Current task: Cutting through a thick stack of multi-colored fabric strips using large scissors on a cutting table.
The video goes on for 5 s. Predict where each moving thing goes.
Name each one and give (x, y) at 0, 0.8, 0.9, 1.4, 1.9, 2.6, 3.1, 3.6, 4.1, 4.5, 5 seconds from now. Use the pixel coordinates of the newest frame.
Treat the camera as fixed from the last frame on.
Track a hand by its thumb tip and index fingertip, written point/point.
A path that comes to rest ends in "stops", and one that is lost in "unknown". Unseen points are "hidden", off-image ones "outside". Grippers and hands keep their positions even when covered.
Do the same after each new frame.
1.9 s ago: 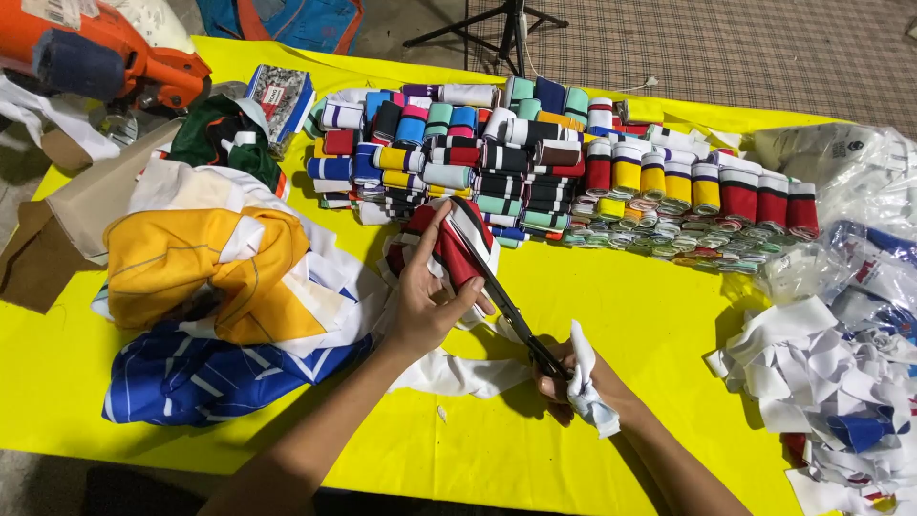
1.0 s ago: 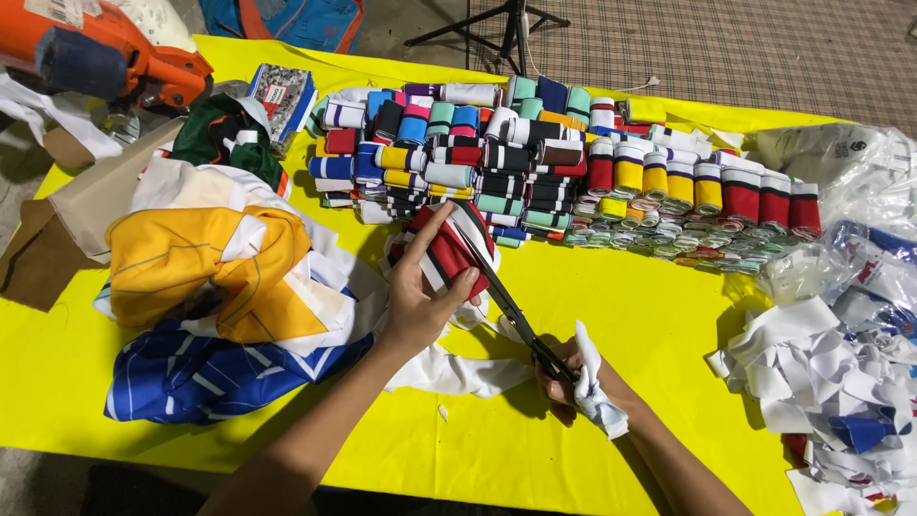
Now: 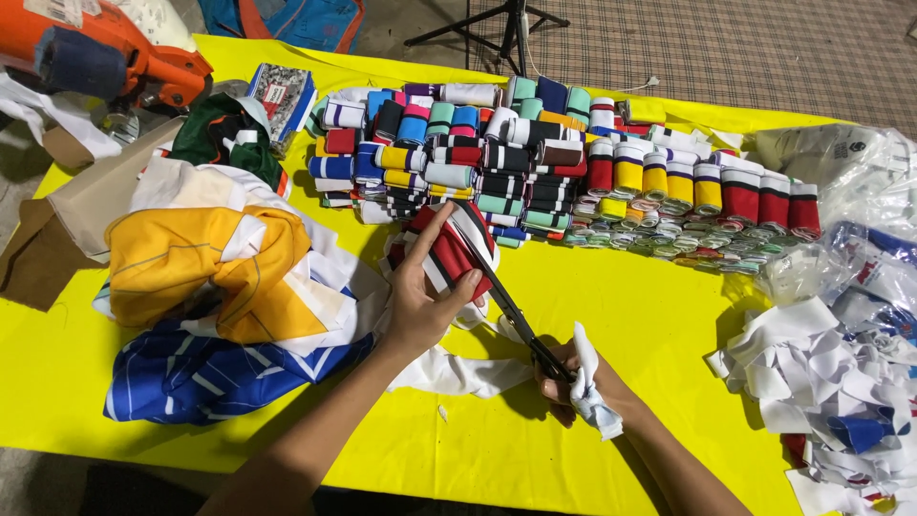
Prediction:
left hand: (477, 278)/(447, 210) (481, 282)/(450, 211) (480, 281)/(451, 210) (464, 261)/(443, 205) (472, 269)/(444, 209) (480, 279)/(451, 210) (482, 282)/(453, 210) (488, 286)/(450, 209) (490, 290)/(451, 208) (490, 289)/(454, 203) (484, 276)/(454, 201)
right hand: (538, 381)/(544, 388) (543, 364)/(540, 385) (538, 371)/(540, 383) (538, 377)/(547, 385) (551, 375)/(548, 386) (578, 326)/(547, 387) (549, 363)/(550, 391) (550, 378)/(550, 389) (550, 380)/(550, 389) (577, 327)/(541, 386) (565, 331)/(520, 377)

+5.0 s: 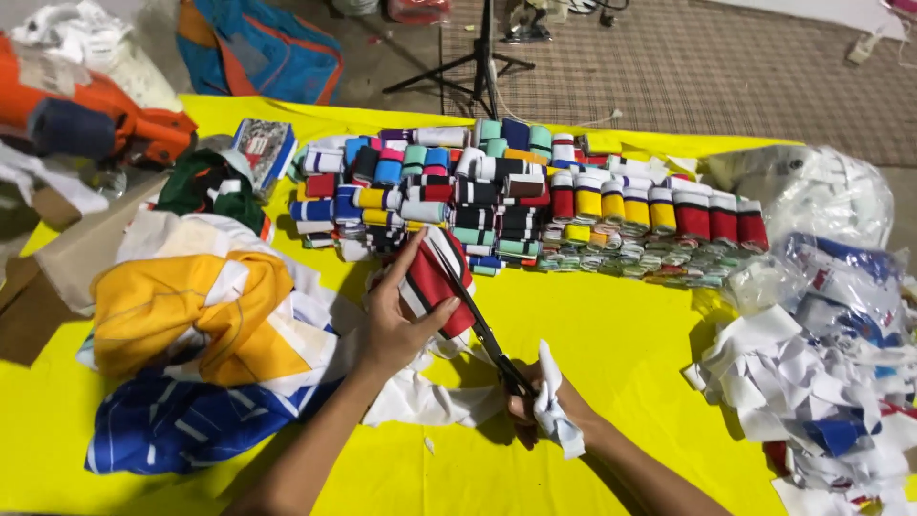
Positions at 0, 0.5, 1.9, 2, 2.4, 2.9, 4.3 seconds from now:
right hand: (538, 351)/(501, 400) (555, 348)/(522, 407) (518, 388)/(509, 395) (512, 396)/(515, 409) (512, 387)/(518, 413) (512, 386)/(509, 402) (509, 395)/(513, 407)

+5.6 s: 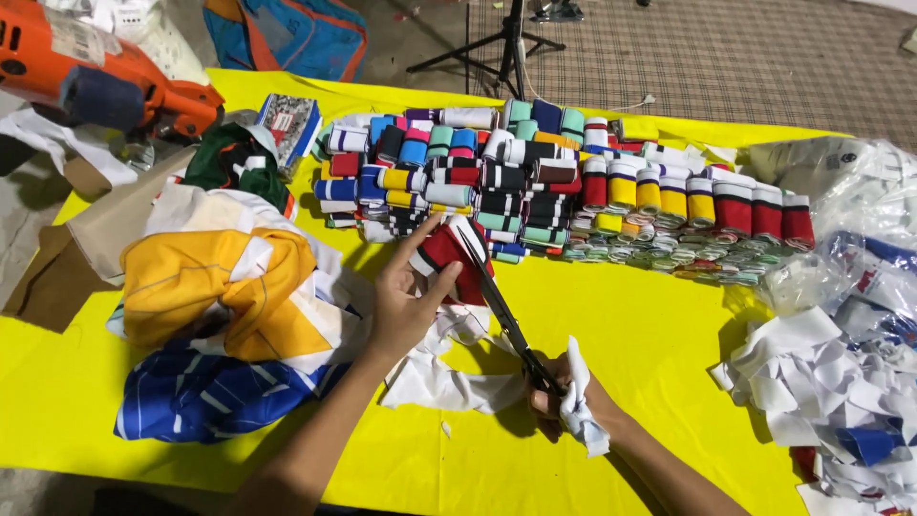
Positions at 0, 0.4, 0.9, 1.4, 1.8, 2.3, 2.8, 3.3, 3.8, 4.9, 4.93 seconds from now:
left hand: (456, 269)/(440, 218) (463, 281)/(441, 216) (468, 287)/(444, 220) (470, 291)/(449, 224) (473, 292)/(445, 222) (474, 294)/(445, 221) (475, 295)/(446, 222) (478, 296)/(445, 220) (481, 298)/(446, 220) (459, 276)/(445, 225) (456, 273)/(445, 225)
right hand: (530, 384)/(540, 404) (539, 397)/(532, 403) (539, 397)/(527, 399) (537, 398)/(526, 400) (537, 397)/(523, 401) (566, 340)/(529, 397) (531, 390)/(528, 399) stops

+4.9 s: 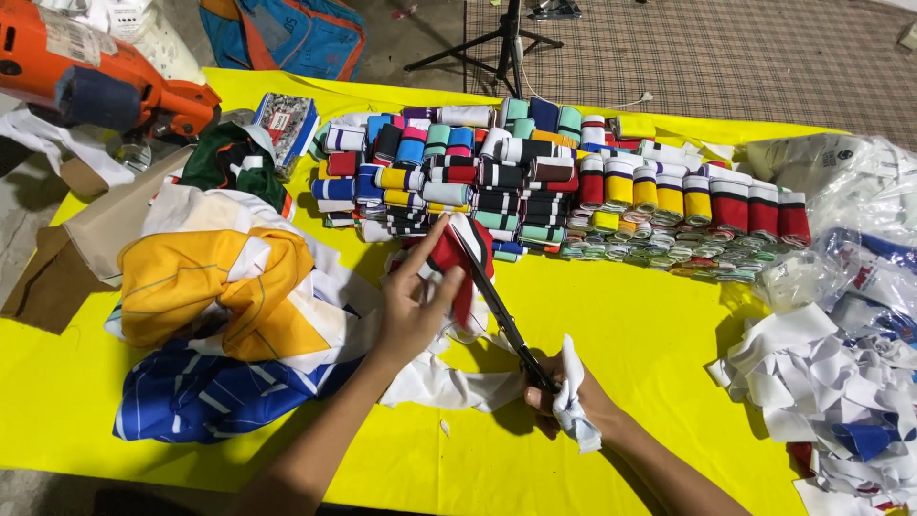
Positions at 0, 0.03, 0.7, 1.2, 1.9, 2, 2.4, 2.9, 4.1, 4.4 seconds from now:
left hand: (457, 275)/(443, 224) (454, 272)/(443, 224) (466, 286)/(431, 215) (473, 291)/(444, 220) (477, 295)/(443, 220) (477, 294)/(443, 219) (479, 299)/(446, 220) (479, 303)/(445, 219) (460, 284)/(440, 220) (466, 286)/(443, 220)
right hand: (526, 388)/(532, 399) (525, 389)/(531, 400) (530, 383)/(532, 400) (563, 339)/(528, 397) (526, 388)/(531, 402) (525, 384)/(531, 399) (556, 340)/(534, 397) (525, 383)/(536, 403) (534, 381)/(539, 406) (560, 344)/(533, 402)

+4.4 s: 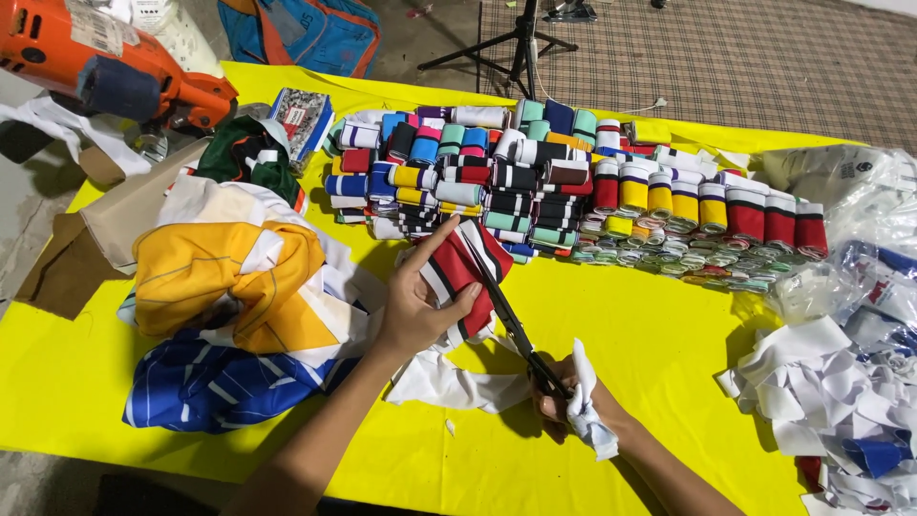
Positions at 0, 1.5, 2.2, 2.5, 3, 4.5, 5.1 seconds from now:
left hand: (477, 287)/(455, 220) (482, 296)/(452, 218) (483, 297)/(453, 221) (486, 298)/(454, 221) (451, 264)/(445, 226) (475, 290)/(457, 220) (479, 291)/(457, 219)
right hand: (569, 348)/(539, 405) (550, 367)/(539, 403) (559, 353)/(539, 403) (535, 387)/(545, 406) (534, 393)/(544, 407) (541, 391)/(544, 408) (544, 374)/(540, 406)

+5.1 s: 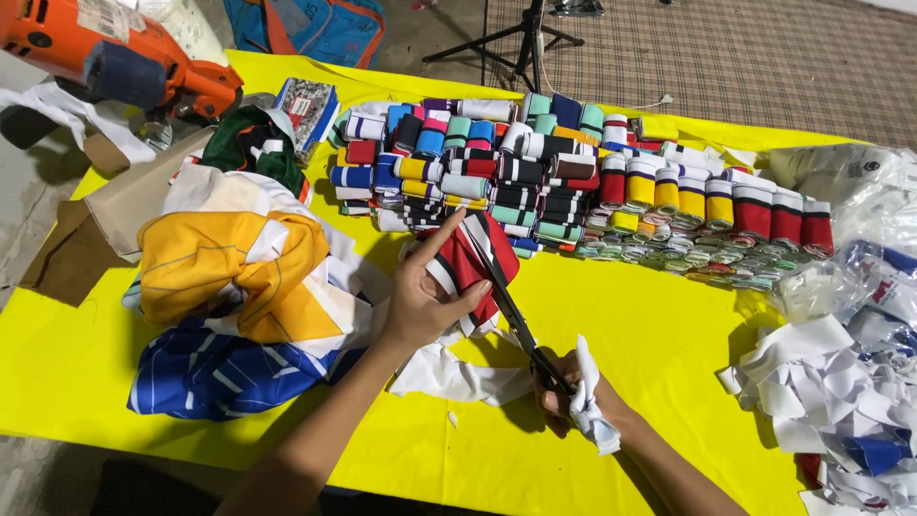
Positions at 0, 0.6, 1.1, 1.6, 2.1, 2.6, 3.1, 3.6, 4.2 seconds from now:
right hand: (548, 369)/(544, 401) (537, 392)/(543, 402) (542, 375)/(543, 398) (537, 390)/(539, 399) (532, 393)/(539, 396) (536, 392)/(550, 401) (536, 391)/(547, 400) (555, 360)/(548, 401) (538, 387)/(538, 397)

